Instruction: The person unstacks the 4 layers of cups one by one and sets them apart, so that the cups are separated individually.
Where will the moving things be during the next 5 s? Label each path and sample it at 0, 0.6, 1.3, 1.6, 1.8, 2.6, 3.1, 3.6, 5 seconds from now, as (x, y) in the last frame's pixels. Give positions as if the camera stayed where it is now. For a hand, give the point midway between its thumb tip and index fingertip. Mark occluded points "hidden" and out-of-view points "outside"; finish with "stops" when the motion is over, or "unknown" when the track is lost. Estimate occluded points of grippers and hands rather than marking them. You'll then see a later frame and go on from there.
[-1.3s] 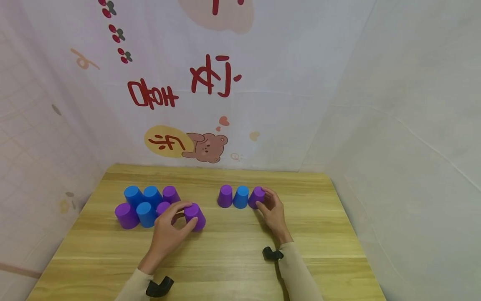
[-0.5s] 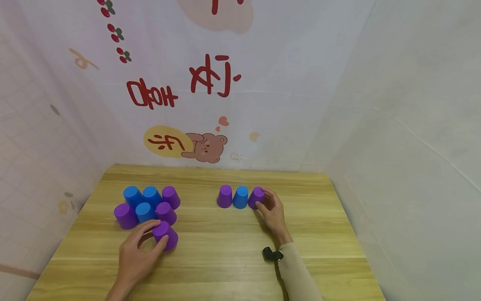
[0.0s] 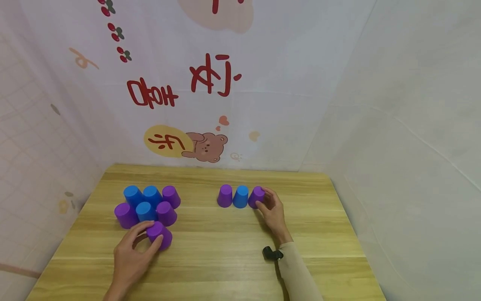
left hand: (155, 232) (156, 230) (159, 231) (159, 231) (159, 231) (171, 222) (201, 210) (220, 202) (227, 193)

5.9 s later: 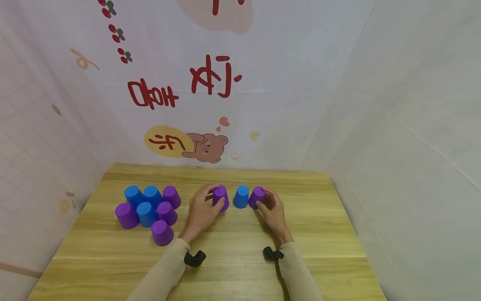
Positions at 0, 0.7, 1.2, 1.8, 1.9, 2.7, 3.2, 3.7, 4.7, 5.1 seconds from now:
purple plastic cup: (220, 198) (215, 203) (207, 205) (189, 206) (184, 204) (135, 214) (130, 225) (135, 231) (139, 233) (139, 233)
left hand: (222, 194) (215, 198) (205, 202) (184, 203) (179, 202) (127, 212) (122, 223) (128, 228) (135, 231) (135, 232)

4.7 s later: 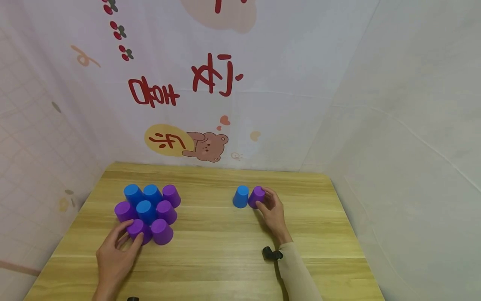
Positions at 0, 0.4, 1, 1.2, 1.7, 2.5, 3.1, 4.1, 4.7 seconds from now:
left hand: (135, 230) (135, 230) (135, 227) (140, 224) (176, 212) (221, 204) (234, 198) (246, 193) (242, 192)

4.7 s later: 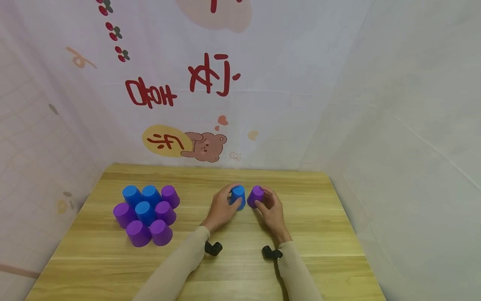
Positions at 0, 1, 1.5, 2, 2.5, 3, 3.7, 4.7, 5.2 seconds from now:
blue plastic cup: (238, 197) (232, 202) (219, 208) (192, 206) (152, 204) (111, 218) (111, 233) (115, 235) (116, 234)
left hand: (241, 192) (233, 198) (218, 204) (189, 204) (146, 204) (102, 215) (102, 229) (111, 232) (110, 233)

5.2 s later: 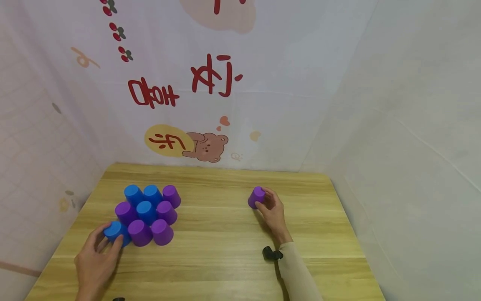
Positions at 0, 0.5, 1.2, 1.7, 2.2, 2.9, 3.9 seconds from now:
purple plastic cup: (256, 197) (254, 196) (224, 208) (224, 209) (219, 206) (193, 199) (186, 198)
right hand: (258, 197) (259, 195) (232, 201) (222, 206) (219, 202) (190, 194) (182, 194)

